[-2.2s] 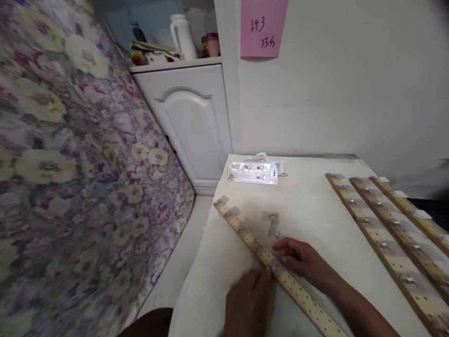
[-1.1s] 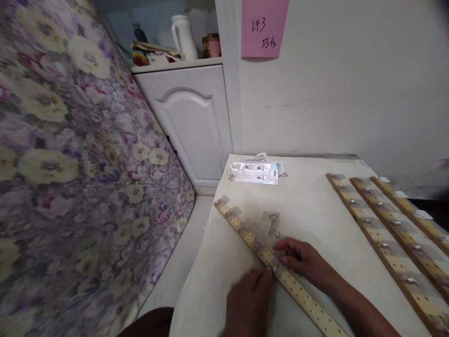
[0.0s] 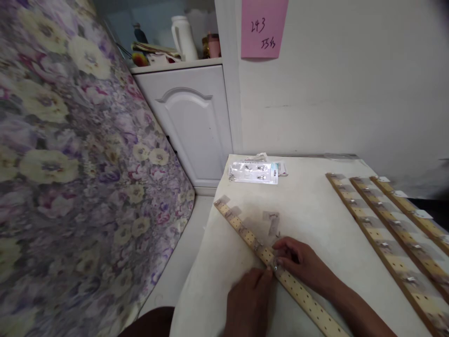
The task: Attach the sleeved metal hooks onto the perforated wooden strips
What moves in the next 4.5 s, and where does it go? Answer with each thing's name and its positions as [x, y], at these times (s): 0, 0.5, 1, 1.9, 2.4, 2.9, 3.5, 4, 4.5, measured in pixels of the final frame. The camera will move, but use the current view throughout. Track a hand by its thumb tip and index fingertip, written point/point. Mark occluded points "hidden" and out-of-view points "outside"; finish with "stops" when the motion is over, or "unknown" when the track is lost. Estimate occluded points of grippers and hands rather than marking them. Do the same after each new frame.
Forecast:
left hand: [267, 283]/[274, 272] [266, 283]/[273, 273] [268, 270]/[274, 284] [257, 287]/[270, 266] [260, 286]/[271, 267] [261, 288]/[272, 268] [264, 286]/[273, 269] [264, 286]/[273, 270] [269, 282]/[274, 275]

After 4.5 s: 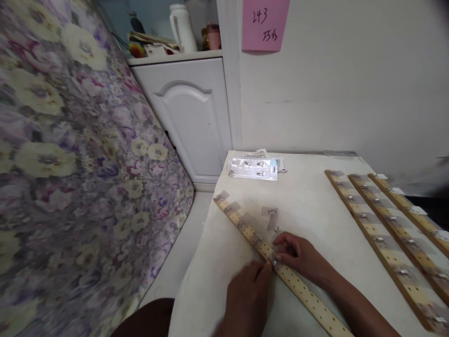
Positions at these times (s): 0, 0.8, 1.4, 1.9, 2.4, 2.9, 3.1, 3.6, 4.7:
metal hook with clear sleeve: [273, 224] [273, 224] [273, 224] [275, 225] [312, 266] [302, 306] [304, 310] [320, 320] [306, 285]
left hand: [267, 274]/[272, 268] [266, 275]/[271, 269] [257, 283]/[265, 285] [260, 274]/[268, 280] [290, 317]/[296, 316] [308, 317]/[297, 294] [305, 309]/[301, 303] [306, 307]/[298, 291] [303, 309]/[296, 297]
right hand: [278, 257]/[276, 249] [276, 258]/[276, 247] [280, 234]/[281, 231] [281, 230]/[280, 231] [319, 269]/[317, 273] [315, 320]/[308, 329] [321, 332]/outside [319, 289]/[318, 291] [313, 271]/[309, 267]

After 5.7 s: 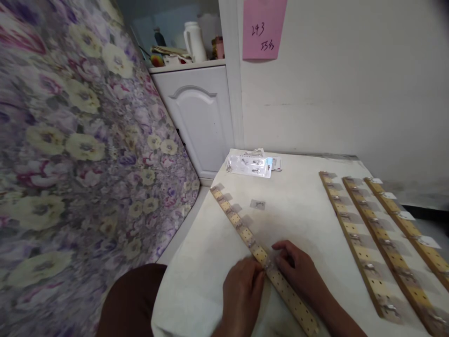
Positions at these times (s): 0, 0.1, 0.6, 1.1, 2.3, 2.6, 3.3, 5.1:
metal hook with clear sleeve: [257, 204] [257, 204] [257, 204] [257, 204] [257, 204] [257, 204] [257, 204] [270, 215]
left hand: [260, 273]/[262, 278] [260, 273]/[262, 277] [258, 275]/[261, 277] [255, 284]/[264, 265] [254, 283]/[266, 267] stops
right hand: [280, 259]/[274, 251] [280, 259]/[274, 251] [279, 259]/[274, 251] [279, 259]/[274, 250] [280, 260]/[274, 251] [280, 260]/[274, 251] [274, 261]/[272, 251] [277, 217]/[277, 219]

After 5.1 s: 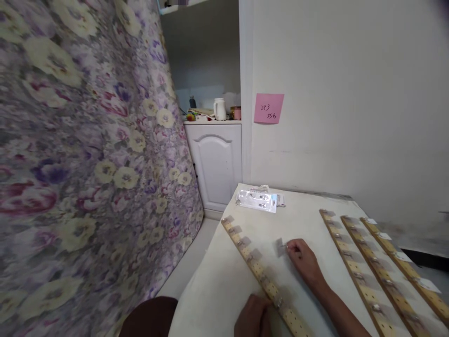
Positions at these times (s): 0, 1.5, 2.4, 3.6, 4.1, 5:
metal hook with clear sleeve: [281, 247] outside [311, 330] stops
right hand: [289, 248]/[288, 251] outside [318, 322]/[307, 311] [319, 315]/[306, 306] stops

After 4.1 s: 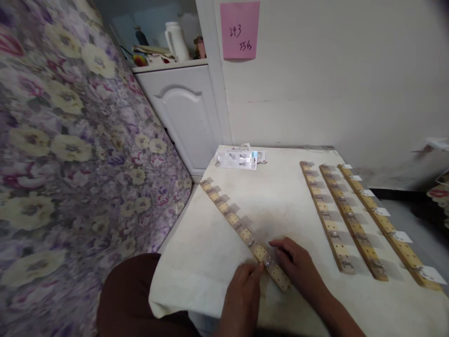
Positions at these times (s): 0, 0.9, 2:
right hand: [279, 251]/[270, 246] [279, 252]/[271, 247] [272, 258]/[270, 245]

